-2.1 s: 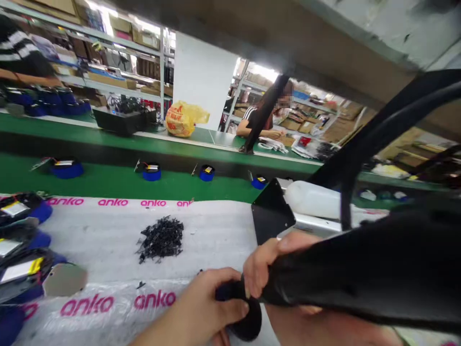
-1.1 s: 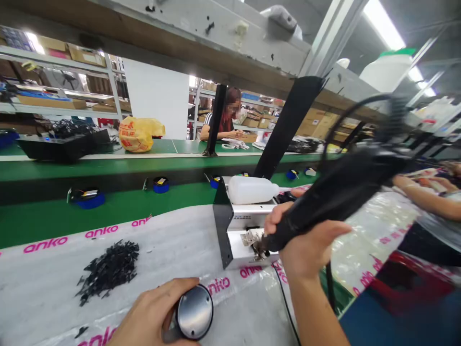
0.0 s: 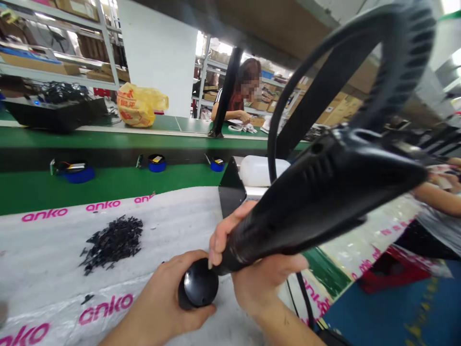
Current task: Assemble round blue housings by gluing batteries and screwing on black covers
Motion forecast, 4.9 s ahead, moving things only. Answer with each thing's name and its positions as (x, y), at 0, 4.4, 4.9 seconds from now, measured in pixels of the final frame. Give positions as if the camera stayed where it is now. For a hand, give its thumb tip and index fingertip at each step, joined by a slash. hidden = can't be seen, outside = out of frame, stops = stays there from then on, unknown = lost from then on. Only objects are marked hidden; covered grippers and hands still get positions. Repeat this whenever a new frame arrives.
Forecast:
black electric screwdriver: (317, 202) hidden (291, 265)
white plastic glue bottle: (261, 171) hidden (265, 302)
round blue housing with black cover: (198, 285) outside outside
left hand: (206, 304)/(213, 264) (202, 324)/(197, 267) (198, 319)/(198, 265)

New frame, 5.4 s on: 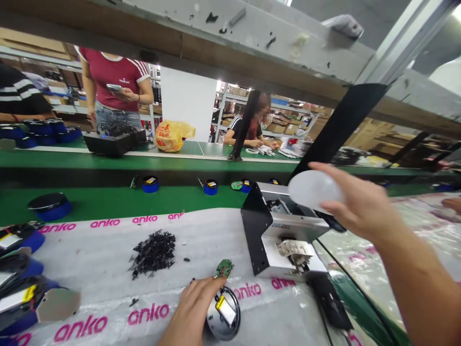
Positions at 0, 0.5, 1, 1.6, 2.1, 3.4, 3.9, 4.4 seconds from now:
white plastic glue bottle: (316, 189) (299, 199) stops
left hand: outside/(226, 281) (227, 331)/(231, 312) (195, 261)/(197, 267) (203, 268)/(201, 278) (201, 271)/(199, 284) outside/(227, 285) (226, 301)/(227, 287) (230, 307)/(233, 291)
right hand: (307, 190)/(306, 176) (228, 282)/(221, 275) (223, 283)/(224, 270) (226, 312)/(217, 285) (224, 308)/(217, 283) unknown

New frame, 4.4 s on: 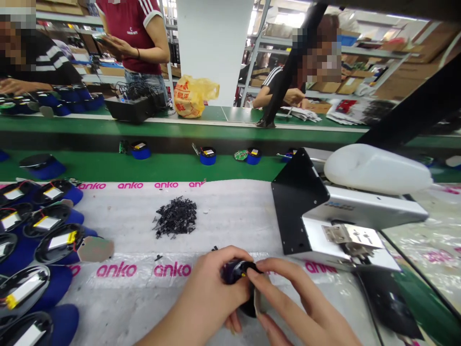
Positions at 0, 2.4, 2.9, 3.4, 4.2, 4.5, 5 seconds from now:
round blue housing with battery and circuit board: (241, 284) (256, 277) (255, 290) (249, 288) stops
round black cover: hidden hidden (443, 223) (336, 332) (331, 310) (314, 313) (293, 302)
right hand: (267, 299)/(245, 272) (266, 299)/(258, 287) (445, 211)/(439, 212) (334, 343)/(303, 325) outside/(346, 301) outside/(339, 303) (287, 331)/(292, 314)

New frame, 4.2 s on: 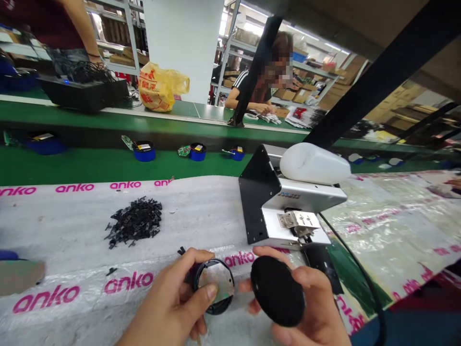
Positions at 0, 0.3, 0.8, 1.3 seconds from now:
round black cover: (277, 290) (263, 297) (249, 290) (245, 296)
right hand: (279, 326)/(289, 279) (289, 333)/(282, 283) (244, 319)/(246, 303) (236, 328)/(244, 270)

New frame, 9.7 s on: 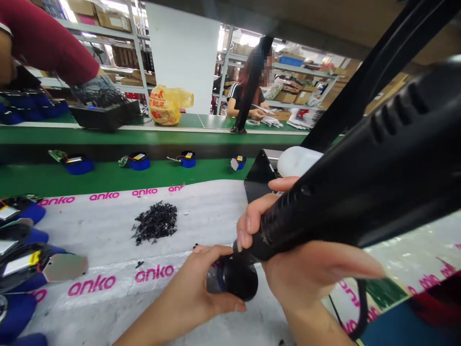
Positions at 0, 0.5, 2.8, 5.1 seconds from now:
black electric screwdriver: (353, 183) (347, 175) (225, 207) (237, 241)
round blue housing with battery and circuit board: (232, 277) (233, 277) (68, 137) hidden
left hand: (249, 311)/(240, 254) (250, 313)/(242, 254) (89, 147)/(83, 138) (226, 303)/(223, 256)

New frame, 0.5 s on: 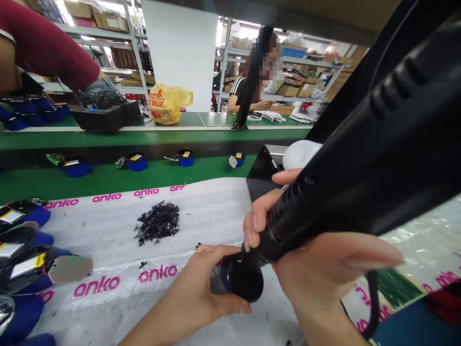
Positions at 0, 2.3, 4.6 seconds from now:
black electric screwdriver: (357, 168) (228, 205) (240, 240)
round blue housing with battery and circuit board: (236, 277) (67, 140) hidden
left hand: (255, 314)/(245, 253) (89, 150)/(82, 141) (230, 303)/(226, 255)

